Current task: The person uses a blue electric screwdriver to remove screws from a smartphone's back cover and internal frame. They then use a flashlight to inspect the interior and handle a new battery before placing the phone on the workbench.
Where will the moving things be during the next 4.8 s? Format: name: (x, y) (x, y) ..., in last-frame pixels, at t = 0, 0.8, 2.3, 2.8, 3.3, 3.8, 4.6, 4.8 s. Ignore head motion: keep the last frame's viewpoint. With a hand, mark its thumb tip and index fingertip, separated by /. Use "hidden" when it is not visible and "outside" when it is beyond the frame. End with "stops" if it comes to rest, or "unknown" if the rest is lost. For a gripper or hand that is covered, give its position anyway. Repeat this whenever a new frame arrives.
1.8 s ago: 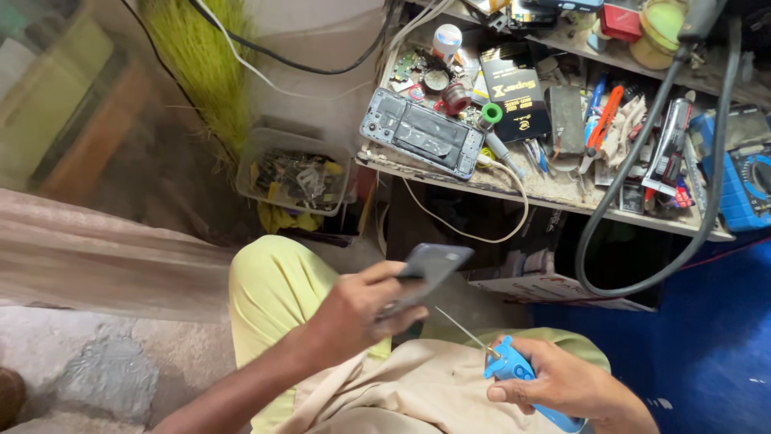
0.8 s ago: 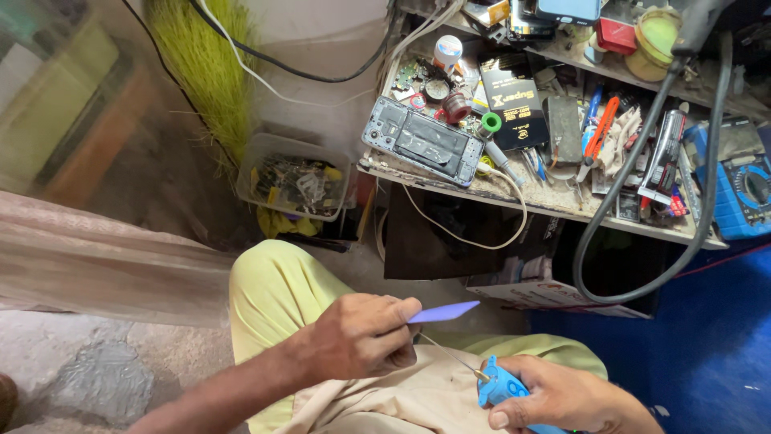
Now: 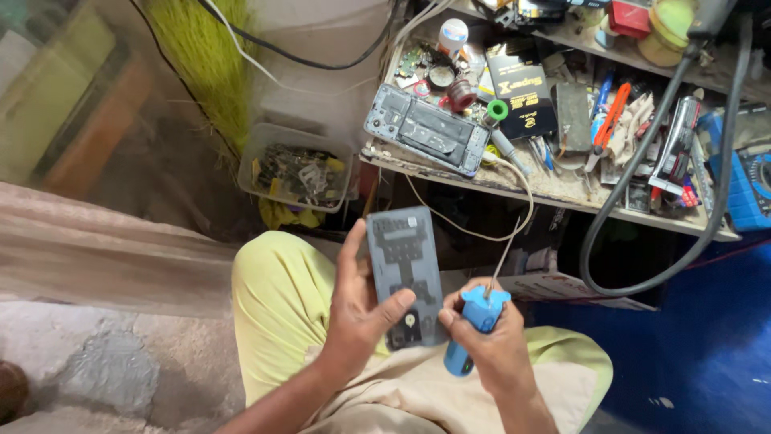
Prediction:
blue electric screwdriver: (481, 312) (448, 343) (448, 354) (444, 356) (445, 357) (438, 357) stops
gray phone back cover: (405, 277) (359, 200) (354, 197) stops
left hand: (410, 295)/(386, 235) (319, 195)/(385, 180) stops
right hand: (445, 315)/(461, 295) (433, 348)/(448, 312) (430, 359)/(447, 323) (426, 360)/(443, 325) (427, 361)/(444, 327) (421, 363)/(437, 326) stops

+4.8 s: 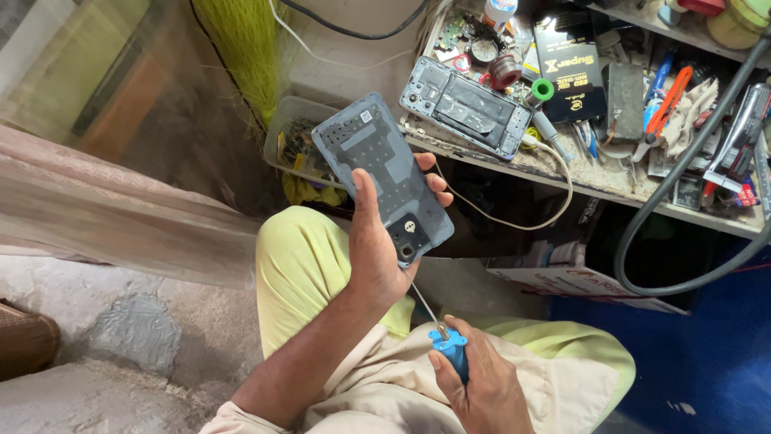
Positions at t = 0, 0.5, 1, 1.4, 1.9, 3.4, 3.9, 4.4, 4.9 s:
blue electric screwdriver: (452, 350) (458, 348) (456, 348) (455, 350) (455, 348) (461, 350) (506, 354) (584, 369) (582, 366)
gray phone back cover: (383, 176) (380, 176) (383, 177) (385, 178) (382, 177) (380, 179) (410, 210) (612, 134) (658, 103)
left hand: (352, 173)/(421, 163) (349, 173)/(419, 163) (354, 174)/(422, 166) (357, 174)/(426, 167) (353, 173)/(422, 166) (350, 173)/(421, 165) (410, 209)/(444, 205) (608, 130)/(597, 76) (640, 101)/(649, 59)
right hand: (434, 355)/(454, 319) (439, 351)/(459, 317) (438, 351)/(458, 318) (436, 354)/(455, 319) (436, 353)/(457, 318) (442, 354)/(463, 319) (494, 354)/(499, 321) (567, 363)/(576, 337) (564, 361)/(574, 334)

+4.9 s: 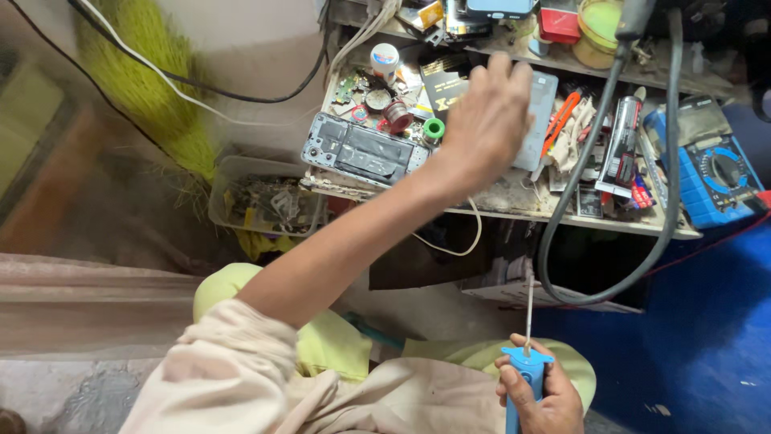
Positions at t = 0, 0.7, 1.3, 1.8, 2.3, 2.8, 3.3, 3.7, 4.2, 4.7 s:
blue electric screwdriver: (526, 371) (511, 396) (515, 342) (524, 338) (474, 328) (441, 356) (403, 350) (394, 353) stops
gray phone back cover: (536, 121) (502, 124) stops
opened smartphone with exposed internals: (366, 152) (366, 152) (382, 153) (373, 141) (396, 315) (364, 312) (358, 321) stops
white charging cable: (460, 253) (460, 253) (460, 253) (449, 248) (367, 365) (390, 410) stops
left hand: (522, 120)/(521, 83) (336, 271)/(322, 261) (346, 141)/(337, 148) (335, 113)/(337, 117) (386, 249)/(395, 248) (353, 280)/(390, 268) (321, 292)/(382, 277) (326, 294)/(384, 281) stops
right hand: (508, 370)/(518, 340) (492, 415)/(478, 368) (493, 353)/(493, 318) (503, 344)/(502, 307) (445, 332)/(458, 301) (435, 342)/(437, 321) (390, 351)/(404, 312) (381, 355)/(397, 314) (380, 362)/(398, 321) (384, 361)/(401, 320)

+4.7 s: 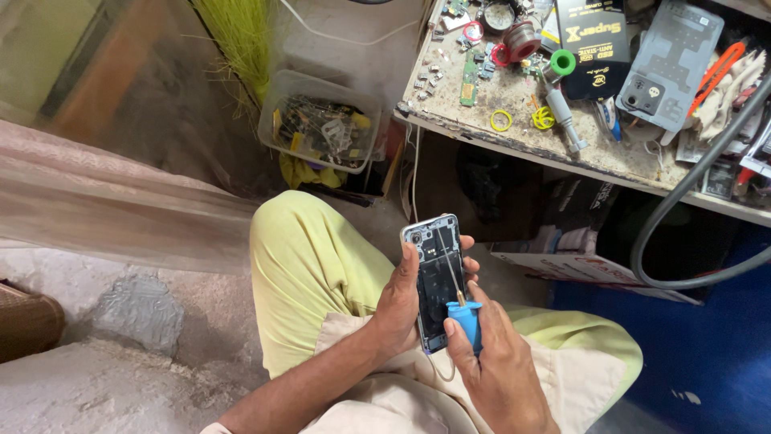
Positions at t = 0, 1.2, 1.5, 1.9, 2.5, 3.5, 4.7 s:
blue electric screwdriver: (465, 323) (456, 328) (460, 326) (458, 326) (462, 325) (456, 330) (486, 246)
opened smartphone with exposed internals: (437, 282) (434, 284) (434, 285) (434, 285) (435, 285) (435, 286) (428, 297)
white charging cable: (443, 379) (441, 378) (442, 378) (441, 379) (441, 379) (441, 379) (366, 388)
left hand: (402, 244)/(463, 241) (404, 246)/(462, 243) (403, 248)/(463, 243) (404, 246)/(462, 243) (404, 248)/(465, 244) (405, 248)/(465, 246) (448, 238)/(470, 278)
right hand: (450, 324)/(472, 284) (440, 330)/(462, 289) (444, 328)/(467, 288) (444, 328)/(465, 288) (448, 325)/(470, 288) (442, 332)/(465, 294) (477, 254)/(480, 224)

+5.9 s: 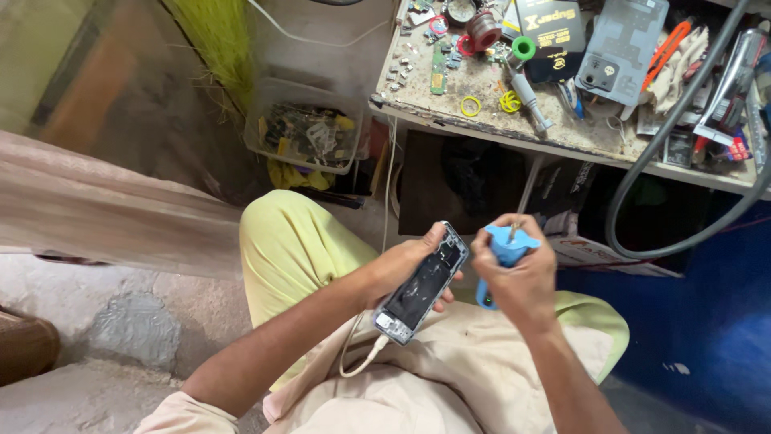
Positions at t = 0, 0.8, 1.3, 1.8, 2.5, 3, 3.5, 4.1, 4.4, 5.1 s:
blue electric screwdriver: (507, 248) (502, 315) (495, 306) (492, 305) (489, 308) (485, 315) (485, 314) (480, 316) (478, 323) (484, 316)
left hand: (437, 221)/(460, 264) (421, 236)/(464, 259) (418, 226)/(461, 247) (419, 226)/(463, 253) (417, 225)/(461, 256) (415, 225)/(459, 258) (416, 225)/(461, 260) (414, 223)/(461, 263) stops
right hand: (477, 244)/(490, 234) (485, 319)/(502, 283) (479, 314)/(496, 271) (478, 315)/(492, 271) (474, 317)/(488, 272) (469, 324)/(483, 277) (471, 323)/(484, 277) (464, 324)/(480, 277) (461, 334)/(474, 284) (467, 325)/(485, 280)

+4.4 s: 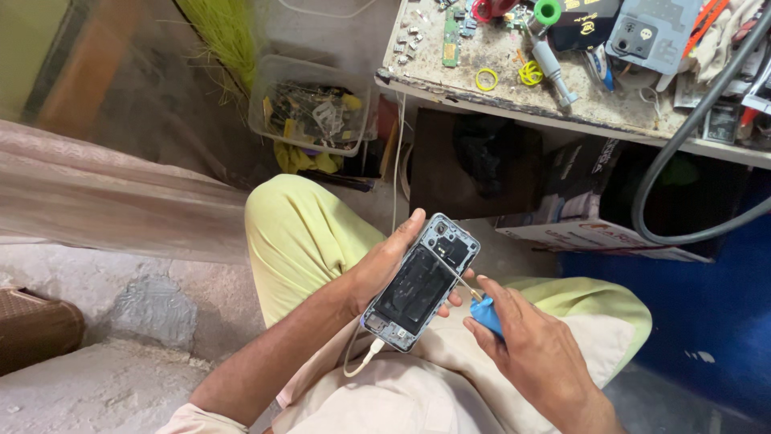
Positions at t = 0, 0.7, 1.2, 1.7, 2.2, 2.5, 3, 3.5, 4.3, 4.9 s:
blue electric screwdriver: (487, 315) (492, 308) (507, 298) (504, 301) (505, 304) (504, 304) (508, 304) (506, 307) (505, 307) (487, 325)
left hand: (417, 210)/(467, 247) (418, 208)/(468, 249) (419, 211)/(472, 236) stops
right hand: (469, 326)/(482, 275) (475, 317)/(494, 271) (486, 307)/(508, 262) (485, 311)/(507, 266) (485, 314)/(507, 268) (485, 314)/(505, 264) (487, 313)/(510, 266) (487, 316)/(508, 265) (486, 318)/(503, 268) (468, 335)/(479, 280)

